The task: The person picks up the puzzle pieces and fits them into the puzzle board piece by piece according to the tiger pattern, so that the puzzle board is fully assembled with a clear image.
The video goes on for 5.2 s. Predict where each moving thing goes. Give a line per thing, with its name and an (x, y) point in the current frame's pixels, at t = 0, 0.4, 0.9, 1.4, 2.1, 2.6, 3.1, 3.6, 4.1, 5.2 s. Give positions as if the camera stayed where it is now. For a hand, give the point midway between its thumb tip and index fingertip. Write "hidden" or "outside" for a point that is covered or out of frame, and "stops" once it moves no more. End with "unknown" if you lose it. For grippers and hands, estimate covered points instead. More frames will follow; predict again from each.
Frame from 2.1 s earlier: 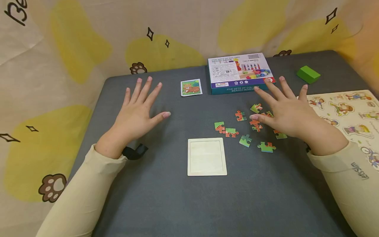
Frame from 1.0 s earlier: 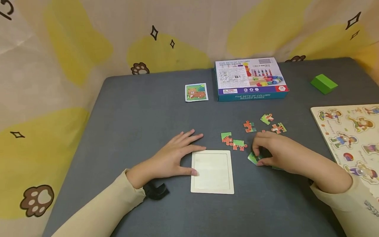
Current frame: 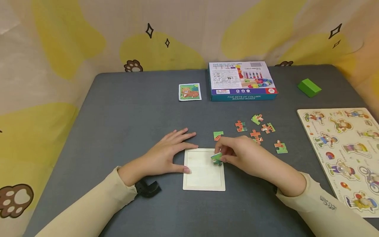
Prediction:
orange and teal edge puzzle piece: (241, 126) (241, 126) (241, 126) (241, 126) (239, 124) (239, 124) (236, 136) (236, 139) (216, 157) (213, 169)
right hand: (216, 159) (216, 161) (213, 168) (214, 167) (233, 137) (234, 135) (232, 140) (231, 140) (216, 155) (211, 170)

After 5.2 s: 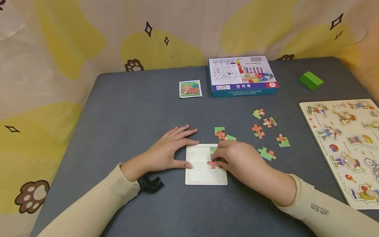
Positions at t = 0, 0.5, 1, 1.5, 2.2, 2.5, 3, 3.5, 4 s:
green corner puzzle piece with tiger paw: (258, 113) (258, 113) (258, 113) (258, 113) (256, 113) (254, 118) (255, 117) (245, 117) (216, 137)
right hand: (213, 165) (212, 173) (213, 166) (219, 135) (245, 120) (253, 123) (251, 117) (241, 117) (212, 139)

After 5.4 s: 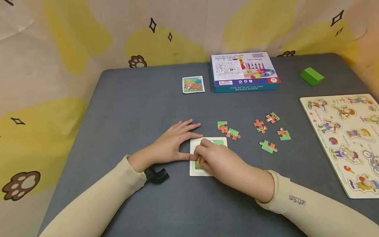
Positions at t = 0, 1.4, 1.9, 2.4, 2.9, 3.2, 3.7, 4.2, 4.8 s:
orange and green edge puzzle piece: (233, 134) (233, 134) (231, 133) (232, 137) (224, 131) (211, 154) (205, 164) (206, 166) hidden
right hand: (197, 161) (193, 176) (229, 138) (231, 139) (215, 138) (205, 156) (202, 165) (202, 167) (206, 172)

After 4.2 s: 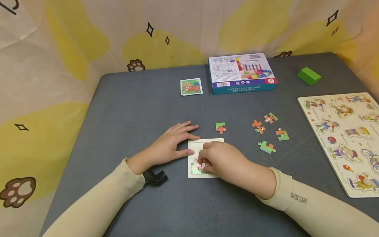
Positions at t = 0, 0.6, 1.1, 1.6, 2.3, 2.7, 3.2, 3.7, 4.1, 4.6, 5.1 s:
green corner puzzle piece with orange stripes: (221, 128) (221, 128) (221, 128) (220, 127) (218, 131) (218, 132) (215, 133) (218, 138) (220, 162) (219, 168) (218, 169)
right hand: (201, 168) (205, 173) (199, 179) (217, 131) (214, 132) (214, 134) (211, 135) (211, 141) (215, 159) (212, 167) (216, 167)

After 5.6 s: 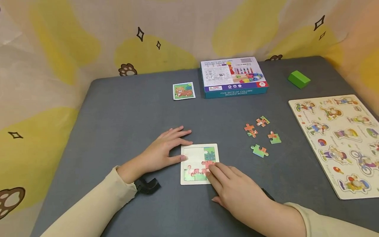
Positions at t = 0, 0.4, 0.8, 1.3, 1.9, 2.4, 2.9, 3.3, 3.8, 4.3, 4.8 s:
green edge puzzle piece with orange tab: (259, 151) (259, 151) (259, 151) (259, 151) (258, 152) (257, 157) (235, 153) (199, 149) (197, 151) stops
right hand: (208, 187) (207, 191) (209, 193) (205, 193) (254, 155) (254, 160) (231, 158) (202, 150) (197, 149) (196, 151) (201, 156)

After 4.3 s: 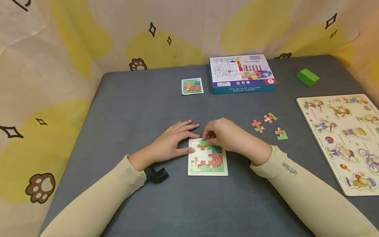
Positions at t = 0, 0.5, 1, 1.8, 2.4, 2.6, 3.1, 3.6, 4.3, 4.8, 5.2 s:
orange tiger-body puzzle piece: (258, 126) (258, 126) (258, 126) (258, 126) (256, 123) (257, 124) (250, 125) hidden hidden (209, 160) (207, 157)
right hand: (204, 144) (208, 149) (211, 153) (207, 150) (251, 127) (256, 128) (248, 127) (245, 125) (223, 139) (208, 158) (208, 159)

